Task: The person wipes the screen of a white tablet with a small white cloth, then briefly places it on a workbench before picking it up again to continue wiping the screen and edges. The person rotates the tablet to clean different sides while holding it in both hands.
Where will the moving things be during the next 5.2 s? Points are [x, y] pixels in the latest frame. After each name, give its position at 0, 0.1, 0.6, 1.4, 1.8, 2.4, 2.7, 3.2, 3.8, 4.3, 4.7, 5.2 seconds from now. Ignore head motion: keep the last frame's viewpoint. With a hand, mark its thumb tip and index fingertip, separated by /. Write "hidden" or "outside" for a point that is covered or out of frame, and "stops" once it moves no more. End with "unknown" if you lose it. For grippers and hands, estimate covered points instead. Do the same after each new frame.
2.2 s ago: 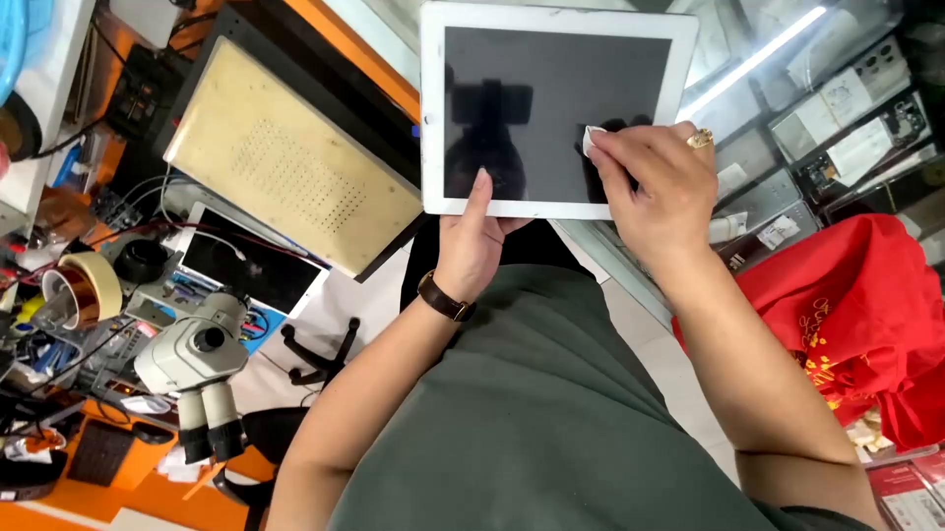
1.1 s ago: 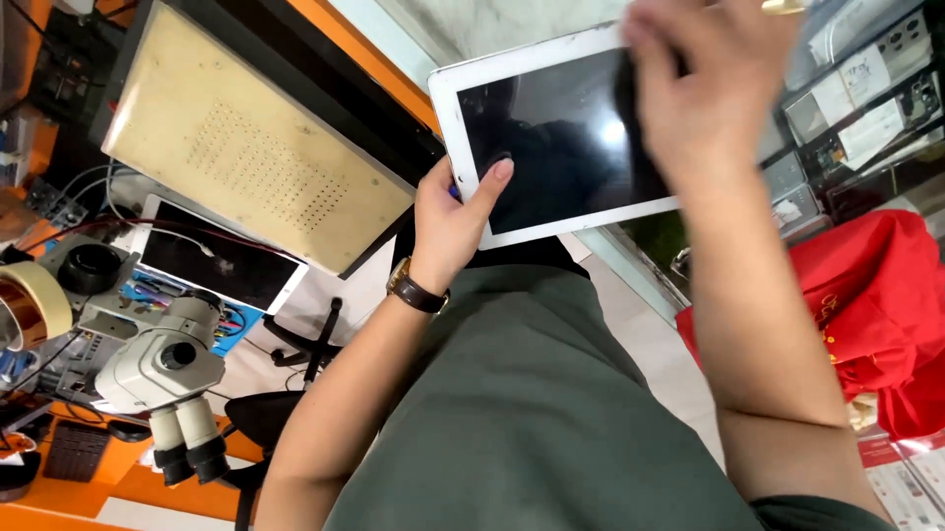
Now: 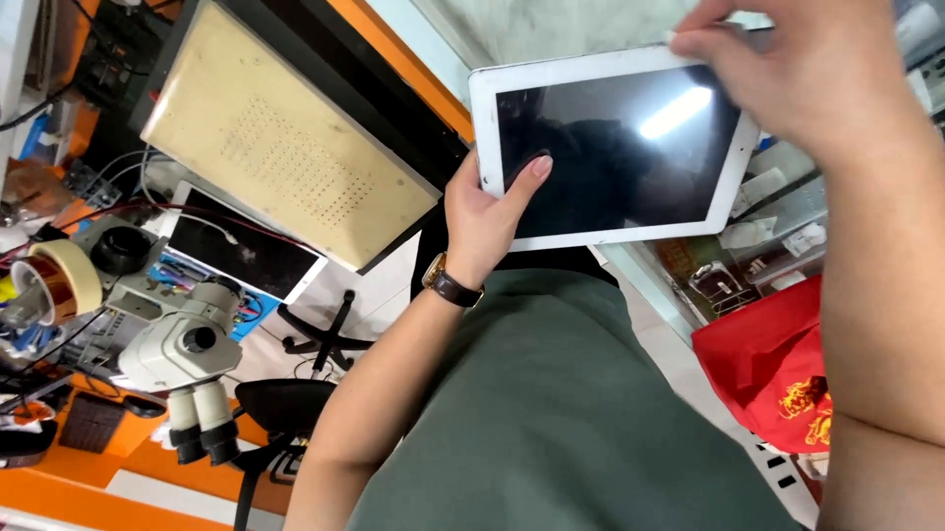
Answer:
small white cloth: [670, 37] hidden hidden hidden hidden hidden hidden hidden [720, 27] [597, 156] [612, 149] [636, 139]
left hand: [544, 165]/[527, 160] [547, 162]/[523, 170] [543, 160]/[526, 159] [543, 161]/[524, 155] [542, 160]/[525, 155] [542, 158]/[524, 156] [540, 158]/[520, 163] [537, 156]/[520, 163] [540, 154]/[528, 150] [502, 153]/[505, 156] [489, 162]/[511, 163] [501, 155]/[515, 161]
right hand: [682, 33]/[694, 37] [644, 42]/[651, 45] [570, 49]/[595, 54] [626, 42]/[643, 52] [693, 35]/[710, 36] [625, 35]/[643, 42] [667, 33]/[681, 36] [602, 43]/[630, 48] [700, 28]/[732, 36] [636, 156]/[609, 155] [640, 118]/[619, 127] [655, 131]/[636, 140]

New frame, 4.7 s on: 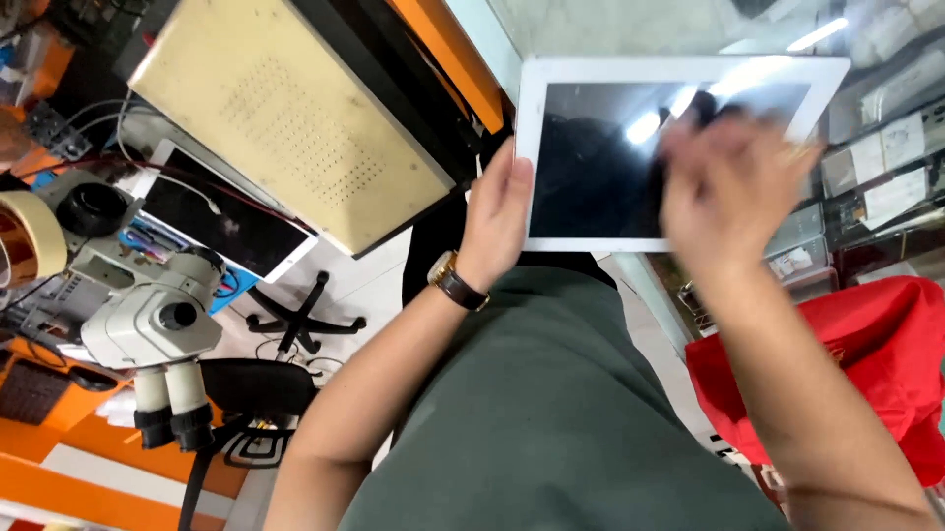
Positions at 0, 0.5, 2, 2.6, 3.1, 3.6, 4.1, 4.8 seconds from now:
small white cloth: [650, 161] [675, 154] [554, 134] [556, 96] [558, 61] [540, 53] [521, 45] outside
left hand: [527, 160]/[542, 162] [542, 154]/[548, 161] [554, 176]/[528, 208] [557, 180]/[536, 167] [556, 177]/[542, 168] [558, 177]/[549, 166] [558, 176]/[542, 173] [547, 160]/[530, 149]
right hand: [682, 134]/[663, 140] [694, 148]/[675, 155] [564, 123]/[560, 144] [558, 80]/[560, 103] [552, 41]/[564, 50] [582, 44]/[596, 53] [533, 36]/[544, 46] [559, 111]/[551, 117]

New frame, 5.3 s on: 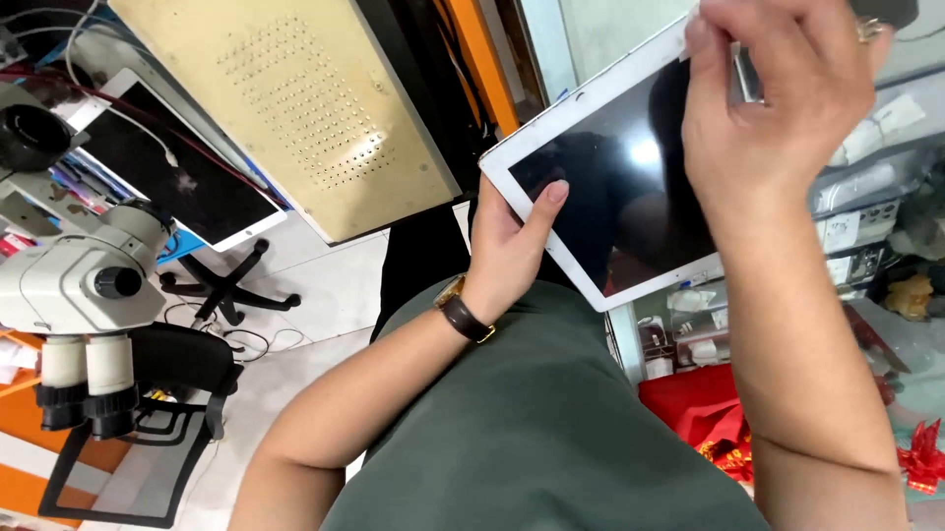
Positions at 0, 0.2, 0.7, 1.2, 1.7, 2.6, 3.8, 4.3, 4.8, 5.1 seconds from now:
white tablet: [628, 170] [635, 165] [621, 176] [619, 205] [621, 201] [625, 210] [603, 226] [605, 222] [606, 229] [600, 230]
small white cloth: [691, 21] [685, 30] [671, 51] [715, 107] [756, 128] [742, 145] [650, 122] [579, 96] [656, 86] [710, 79]
left hand: [555, 183]/[529, 144] [560, 176]/[534, 133] [570, 120]/[540, 93] [618, 167]/[554, 123] [618, 172]/[551, 144] [622, 181]/[553, 155] [618, 197]/[559, 159] stops
right hand: [698, 43]/[679, 48] [648, 71]/[622, 73] [689, 44]/[705, 52] [717, 103]/[739, 116] [749, 128]/[761, 138] [737, 133]/[757, 150] [647, 111]/[660, 125] [594, 98]/[618, 115] [608, 99]/[626, 114] [607, 103]/[624, 121]

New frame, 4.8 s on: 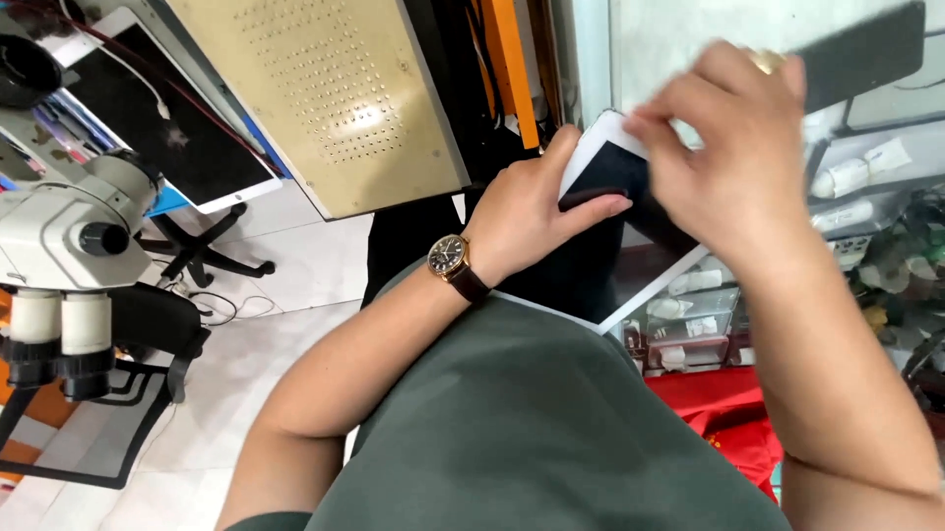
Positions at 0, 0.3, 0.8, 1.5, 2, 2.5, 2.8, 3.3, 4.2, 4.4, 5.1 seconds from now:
white tablet: [608, 233] [604, 233] [628, 224] [630, 211] [645, 213] [672, 215] [669, 213] [680, 206] [689, 176] [670, 184] [681, 207]
small white cloth: [679, 98] [732, 99] [834, 100] [789, 165] [761, 205] [729, 235] hidden hidden [824, 202] [821, 195] [755, 285]
clear plastic screen film: hidden hidden hidden hidden hidden hidden [691, 182] [713, 170] [697, 201] [677, 213] [634, 204]
left hand: [623, 207]/[581, 154] [620, 206]/[575, 157] [626, 201]/[570, 163] [551, 189]/[564, 179] [617, 167]/[640, 135] [698, 140]/[711, 154] [668, 124]/[698, 149] [548, 210]/[536, 177] [561, 275]/[582, 159] [560, 273]/[580, 158] [602, 257]/[595, 178]
right hand: [628, 104]/[645, 121] [628, 108]/[642, 128] [852, 94]/[863, 79] [701, 126]/[704, 126] [704, 154]/[704, 163] [719, 176]/[727, 165] [781, 154]/[779, 153] [758, 199]/[765, 192] [753, 173]/[711, 168] [742, 165]/[701, 159] [684, 117]/[688, 124]

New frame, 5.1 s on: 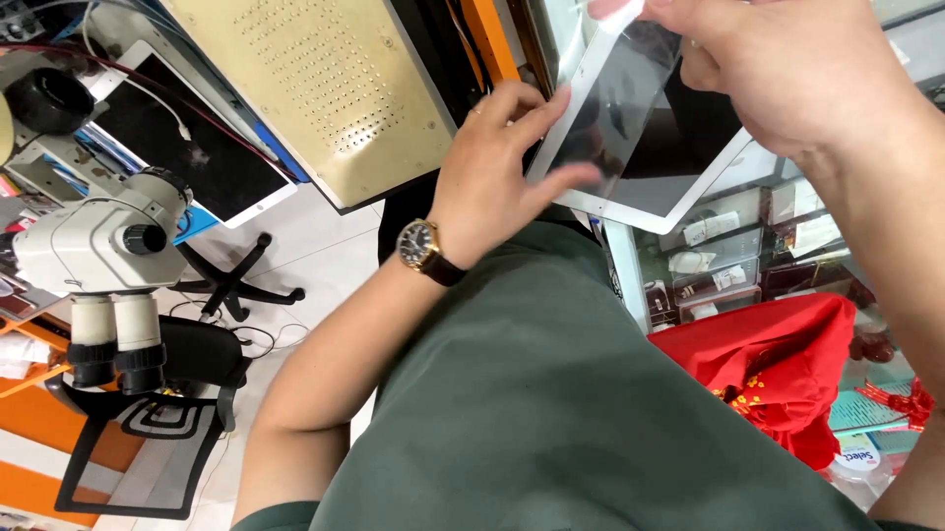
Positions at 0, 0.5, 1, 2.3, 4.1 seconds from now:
white tablet: [657, 103] [682, 97] [634, 160] [649, 110] hidden
small white cloth: [750, 175] [732, 234] hidden hidden hidden
clear plastic screen film: [608, 103] [611, 81] hidden outside hidden
left hand: [593, 175]/[573, 99] [549, 76]/[540, 82] unknown
right hand: [638, 4]/[642, 7] [694, 208]/[786, 161] [581, 207]/[711, 187] [615, 226]/[727, 196] unknown

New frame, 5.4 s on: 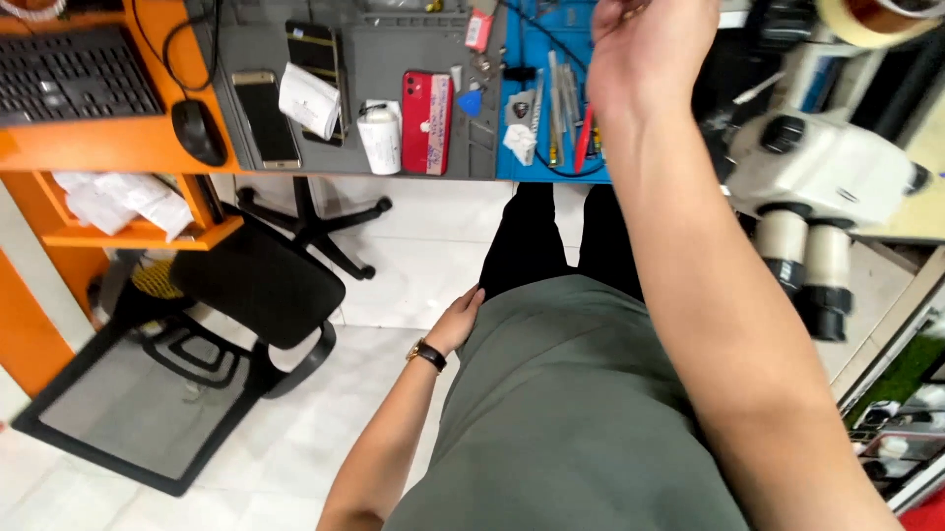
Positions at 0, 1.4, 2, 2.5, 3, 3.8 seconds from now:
left hand: [481, 288]/[477, 285] outside outside outside outside outside

